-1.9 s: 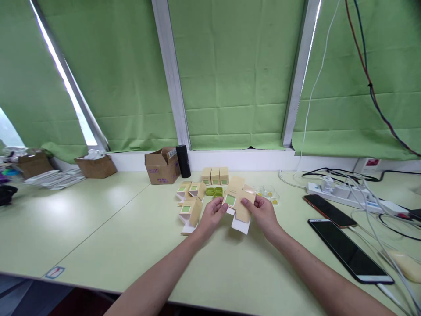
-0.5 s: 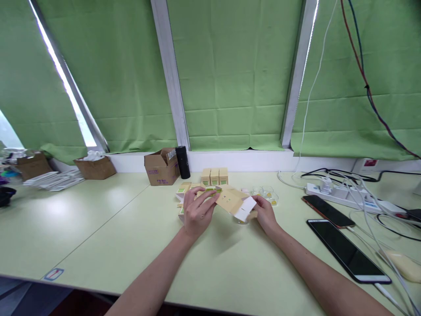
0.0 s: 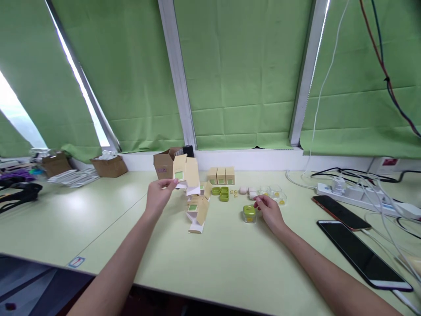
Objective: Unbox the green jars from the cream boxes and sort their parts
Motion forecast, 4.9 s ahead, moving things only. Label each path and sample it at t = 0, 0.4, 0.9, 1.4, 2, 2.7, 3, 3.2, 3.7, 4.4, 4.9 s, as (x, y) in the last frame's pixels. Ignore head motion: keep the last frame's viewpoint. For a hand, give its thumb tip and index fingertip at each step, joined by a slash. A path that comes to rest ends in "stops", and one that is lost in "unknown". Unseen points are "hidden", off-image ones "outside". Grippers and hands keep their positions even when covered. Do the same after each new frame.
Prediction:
cream cardboard box with green label: (186, 173) (173, 206) (177, 212) (180, 215) stops
green jar lid: (249, 211) (249, 211) (249, 211) (249, 211) (249, 211) (243, 206) (243, 199) (242, 200) (247, 196) (241, 202) (241, 204)
clear jar with yellow label: (249, 218) (249, 218) (249, 218) (249, 218) (249, 218) (244, 214) (244, 205) (247, 202) (251, 200) (246, 202) (246, 206)
left hand: (179, 179)/(177, 184) (166, 205)/(159, 213) (172, 211)/(164, 221) (177, 212)/(169, 225) (202, 201)/(205, 197) (242, 214)/(240, 203) (244, 203)/(239, 197) (239, 195)/(242, 202) (236, 195)/(241, 201) (238, 201)/(237, 198) (236, 199)/(236, 201)
right hand: (255, 196)/(253, 200) (255, 198)/(253, 201) (255, 197)/(252, 201) (254, 199)/(252, 201) (256, 200)/(252, 201) (251, 205)/(247, 202) (245, 205)/(244, 204) (251, 199)/(246, 203) (256, 195)/(248, 202) (245, 210)/(247, 198) (244, 211)/(245, 198)

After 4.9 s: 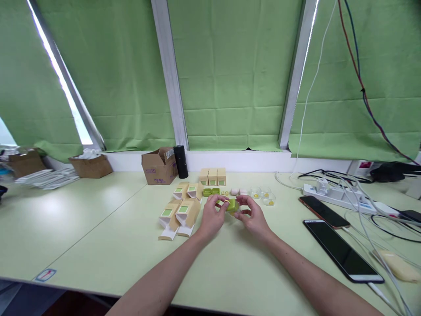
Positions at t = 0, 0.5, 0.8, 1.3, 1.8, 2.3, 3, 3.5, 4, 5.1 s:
green jar lid: (232, 205) (230, 206) (222, 199) (217, 197) (218, 198) (218, 198) (226, 204) (230, 204) (240, 199) (231, 204)
clear jar with yellow label: (236, 207) (235, 210) (235, 207) (251, 190) (256, 199) (256, 199) hidden hidden hidden hidden
white jar insert: hidden hidden (228, 200) (222, 197) (223, 199) (224, 198) (231, 205) (236, 204) hidden (237, 205)
left hand: (227, 201)/(227, 203) (225, 201)/(226, 204) (219, 193)/(216, 197) (215, 193)/(212, 197) (216, 193)/(213, 198) (217, 193)/(213, 198) (224, 203)/(222, 205) (225, 197)/(224, 206) (220, 196)/(219, 201) (234, 206)/(236, 198)
right hand: (235, 213)/(236, 200) (235, 214)/(235, 199) (239, 211)/(239, 195) (255, 195)/(254, 195) (263, 202)/(259, 201) (264, 201)/(261, 199) (240, 211)/(230, 202) (237, 209)/(235, 200) (245, 198)/(242, 200) (238, 210)/(235, 200)

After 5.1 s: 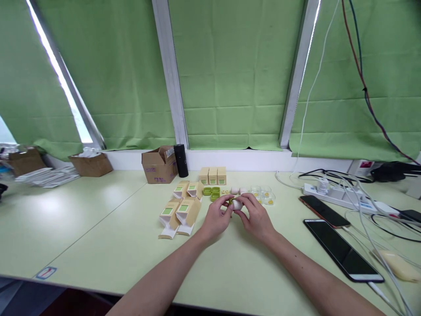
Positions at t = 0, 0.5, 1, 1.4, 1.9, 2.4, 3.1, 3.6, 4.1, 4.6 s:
green jar lid: (232, 203) (232, 205) (232, 205) (232, 204) (229, 199) (223, 194) (222, 193) (222, 193) (225, 194) (231, 195)
white jar insert: (237, 205) (238, 205) (236, 204) (239, 204) (250, 193) (250, 191) hidden hidden (242, 196) hidden
left hand: (235, 205)/(236, 197) (234, 206)/(239, 200) (232, 203)/(237, 199) (237, 211)/(236, 199) (229, 203)/(227, 193) (224, 198)/(221, 189) (223, 197)/(218, 188) (224, 198)/(219, 189) (230, 199)/(222, 193) (232, 197)/(231, 198)
right hand: (238, 209)/(235, 199) (238, 209)/(233, 200) (237, 208)/(233, 201) (238, 207)/(236, 201) (254, 190)/(249, 192) (246, 192)/(247, 184) (239, 197)/(232, 192) (240, 199)/(233, 194) (238, 202)/(236, 193) (232, 205)/(235, 191)

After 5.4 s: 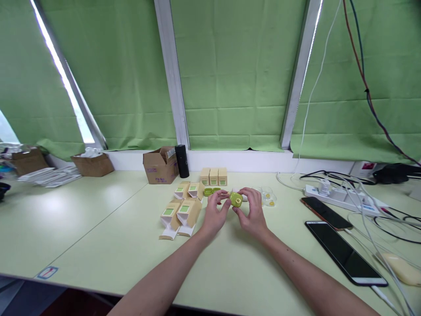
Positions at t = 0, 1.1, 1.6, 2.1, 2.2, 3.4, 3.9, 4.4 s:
left hand: (231, 198)/(227, 194) (231, 204)/(231, 200) (229, 204)/(230, 204) (231, 205)/(231, 205) (232, 205)/(232, 202) (234, 207)/(232, 194) (232, 207)/(231, 196) (233, 210)/(235, 199)
right hand: (237, 207)/(238, 195) (237, 208)/(236, 196) (236, 210)/(234, 197) (236, 211)/(234, 198) (235, 209)/(234, 197) (238, 206)/(235, 195) (239, 206)/(235, 196) (241, 205)/(233, 204)

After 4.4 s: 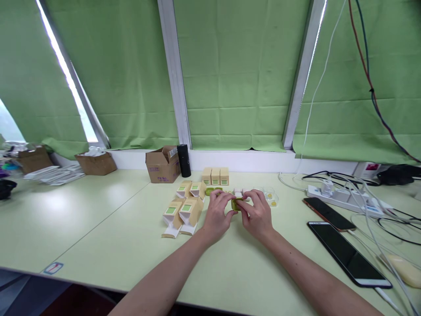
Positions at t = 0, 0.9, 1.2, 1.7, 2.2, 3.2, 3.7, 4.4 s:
green jar lid: (236, 205) (236, 204) (236, 204) (236, 203) (235, 202) (228, 198) (227, 197) (216, 189)
small yellow and white plug: hidden hidden hidden hidden hidden (233, 204) (235, 200) (230, 195)
left hand: (235, 209)/(237, 198) (235, 209)/(237, 198) (234, 209)/(237, 197) (234, 209)/(236, 196) (233, 208)/(235, 196) (227, 203)/(227, 192) (226, 202)/(225, 191) (218, 194)/(212, 186)
right hand: (243, 205)/(234, 203) (243, 204)/(237, 207) (242, 204)/(238, 208) (242, 204)/(238, 208) (242, 203)/(238, 208) (238, 205)/(237, 210) (241, 203)/(238, 206) (235, 192)/(233, 194)

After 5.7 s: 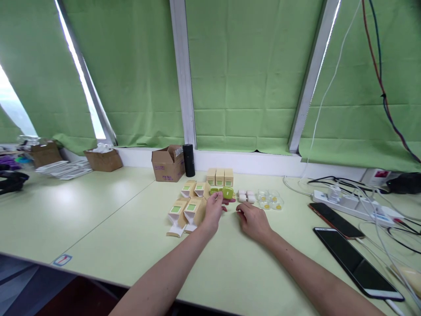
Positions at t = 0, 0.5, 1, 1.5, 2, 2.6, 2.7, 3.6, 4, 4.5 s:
green jar lid: (227, 193) (228, 194) (219, 186) (215, 196) (215, 198) (215, 199) (215, 199) (215, 199) hidden hidden
left hand: (224, 189)/(226, 195) (226, 192)/(227, 198) (219, 190)/(218, 191) (210, 196)/(209, 201) (212, 197)/(210, 201) (209, 196)/(211, 197) (209, 193)/(211, 194) (224, 182)/(226, 171) (225, 184)/(227, 176) (227, 183)/(230, 176)

